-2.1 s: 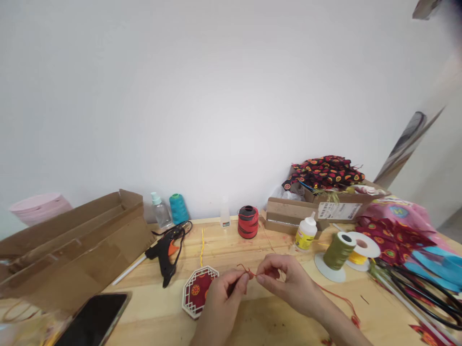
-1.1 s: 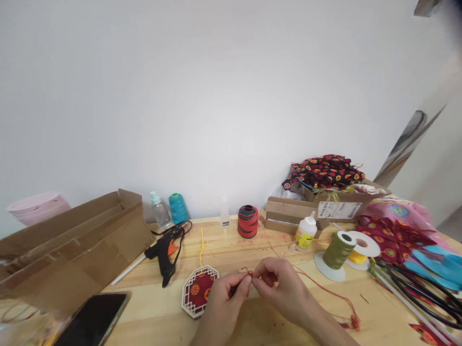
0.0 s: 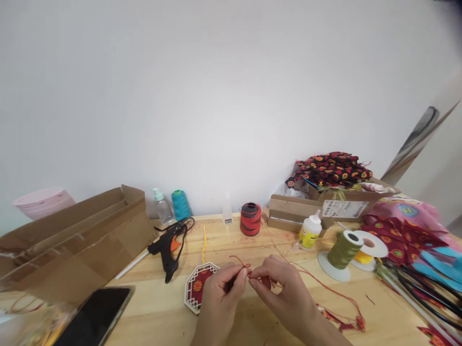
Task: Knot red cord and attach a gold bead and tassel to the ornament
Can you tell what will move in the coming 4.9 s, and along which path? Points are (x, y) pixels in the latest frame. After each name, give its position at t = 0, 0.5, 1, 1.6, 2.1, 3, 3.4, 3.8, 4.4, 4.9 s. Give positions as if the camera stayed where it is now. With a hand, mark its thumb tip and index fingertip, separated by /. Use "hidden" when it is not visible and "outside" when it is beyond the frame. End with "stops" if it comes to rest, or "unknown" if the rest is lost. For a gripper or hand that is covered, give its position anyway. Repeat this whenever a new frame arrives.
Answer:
short red cord: (247, 267) (248, 267) (251, 269) (251, 270) (252, 271) (255, 272) (258, 273) (267, 293) (266, 294) (261, 288)
left hand: (248, 268)/(257, 275) (249, 269)/(257, 273) (250, 271)/(254, 286) (251, 271)/(254, 290) (251, 273)/(254, 295) (254, 278)/(258, 294) (261, 282)/(268, 292) (268, 294)/(272, 304) (266, 287)/(271, 309) (263, 285)/(265, 309)
right hand: (253, 278)/(251, 283) (256, 272)/(254, 277) (256, 273)/(254, 277) (257, 273)/(250, 262) (255, 273)/(248, 269) (261, 266)/(255, 263) (259, 272)/(261, 280) (274, 286)/(267, 290) (274, 285)/(268, 290) (261, 283)/(262, 286)

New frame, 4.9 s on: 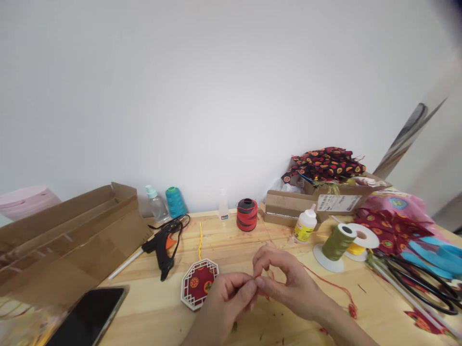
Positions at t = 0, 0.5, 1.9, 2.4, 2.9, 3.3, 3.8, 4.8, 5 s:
short red cord: (257, 283) (264, 289) (265, 285) (258, 275) (262, 288) (267, 283) (267, 283) (263, 290) (264, 287)
olive green tassel: (235, 325) (242, 299) (255, 277) (253, 278) (252, 274) (251, 271) (251, 271) (244, 291) (245, 282)
left hand: (259, 279)/(262, 303) (248, 269)/(255, 291) (255, 275)/(261, 307) (250, 271)/(257, 287) (255, 272)/(262, 295) (250, 271)/(248, 255) (246, 272)/(249, 276) (244, 262)/(248, 266) (236, 257)/(243, 262)
right hand: (258, 278)/(258, 281) (254, 273)/(251, 277) (258, 267)/(256, 274) (257, 262)/(251, 269) (252, 270)/(250, 277) (256, 261)/(254, 271) (257, 260)/(256, 269) (248, 271)/(249, 283) (251, 266)/(253, 277)

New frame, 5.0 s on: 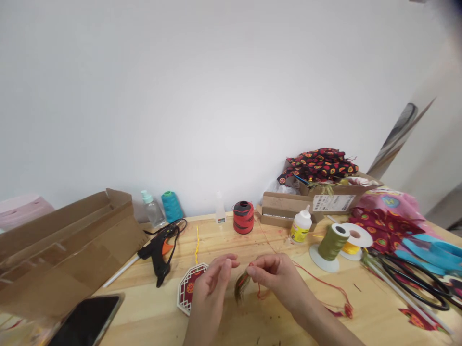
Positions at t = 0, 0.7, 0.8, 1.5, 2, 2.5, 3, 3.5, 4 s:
short red cord: (260, 290) (263, 289) (261, 290) (257, 293) (255, 297) (254, 291) (256, 296) (255, 303) (252, 301)
olive green tassel: (241, 285) (243, 290) (242, 293) (243, 295) (242, 299) (243, 290) (243, 288) (243, 286) (237, 306)
left hand: (232, 261)/(239, 265) (243, 280)/(250, 272) (243, 280)/(251, 276) (246, 277)/(243, 284) (244, 279)/(242, 290) (244, 281)/(244, 277) (235, 267)/(245, 257) (245, 271)/(238, 304) (248, 273)/(249, 299)
right hand: (246, 269)/(249, 281) (248, 265)/(250, 277) (247, 267)/(248, 277) (243, 272)/(244, 282) (242, 277)/(243, 290) (245, 270)/(242, 282) (245, 274)/(242, 286) (246, 274)/(242, 282) (245, 271)/(244, 280)

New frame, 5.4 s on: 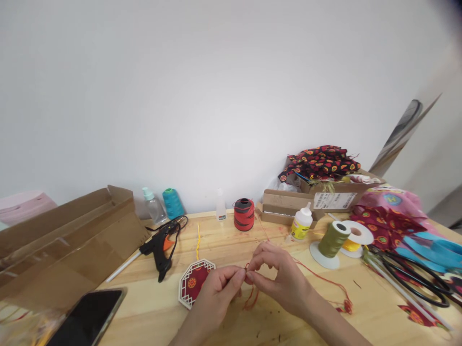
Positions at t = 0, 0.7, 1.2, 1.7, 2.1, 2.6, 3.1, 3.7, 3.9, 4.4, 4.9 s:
short red cord: (251, 294) (250, 288) (252, 298) (255, 299) (256, 285) (254, 302) (249, 285) (244, 292) (245, 288) (245, 289) (252, 292)
olive green tassel: hidden hidden hidden (240, 300) (242, 278) hidden hidden hidden hidden hidden hidden
left hand: (247, 268)/(248, 291) (248, 271)/(246, 297) (248, 270)/(249, 297) (251, 273)/(252, 299) (260, 298)/(254, 256) (250, 279)/(256, 276) (243, 276)/(248, 280) (243, 269)/(247, 284) (244, 268)/(250, 279) (245, 273)/(252, 286) (248, 274)/(249, 298)
right hand: (249, 272)/(249, 277) (251, 272)/(241, 260) (250, 272)/(246, 278) (255, 277)/(248, 282) (252, 275)/(253, 274) (251, 273)/(249, 274) (249, 275)/(248, 275) (242, 281)/(242, 266) (243, 273)/(243, 263) (246, 275)/(244, 274) (246, 276)/(248, 281)

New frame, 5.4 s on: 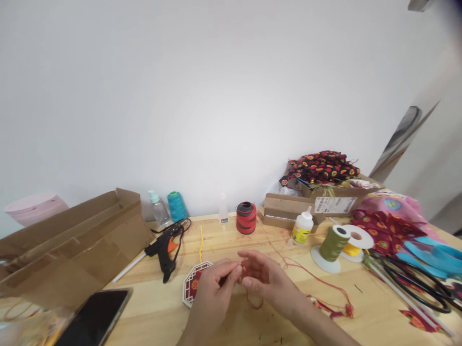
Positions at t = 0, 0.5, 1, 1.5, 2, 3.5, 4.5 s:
short red cord: (248, 294) (240, 265) (255, 283) (245, 267) (243, 269) (249, 275) (258, 279)
left hand: (242, 265)/(244, 286) (237, 264)/(243, 275) (253, 282)/(261, 292) (242, 269)/(244, 287) (240, 267)/(245, 280) (248, 275)/(246, 301) (256, 283)/(260, 301)
right hand: (243, 280)/(237, 255) (255, 289)/(245, 281) (244, 276)/(242, 277) (254, 273)/(248, 278) (252, 288)/(246, 292) (248, 287)/(240, 275) (257, 274)/(259, 283)

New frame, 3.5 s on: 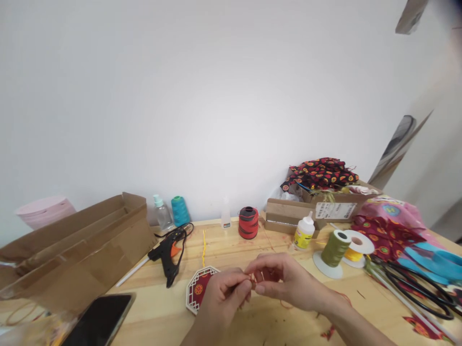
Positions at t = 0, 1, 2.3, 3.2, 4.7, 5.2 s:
short red cord: (253, 279) (262, 283) (258, 279) (249, 280) (255, 273) (246, 269)
left hand: (252, 278)/(250, 305) (260, 287)/(264, 305) (255, 280)/(259, 298) (250, 282)/(258, 292) (252, 277)/(256, 296) (248, 269)/(249, 289)
right hand: (253, 290)/(244, 278) (261, 278)/(263, 287) (260, 276)/(261, 282) (259, 292)/(256, 296) (261, 266)/(257, 272) (257, 287)/(254, 292)

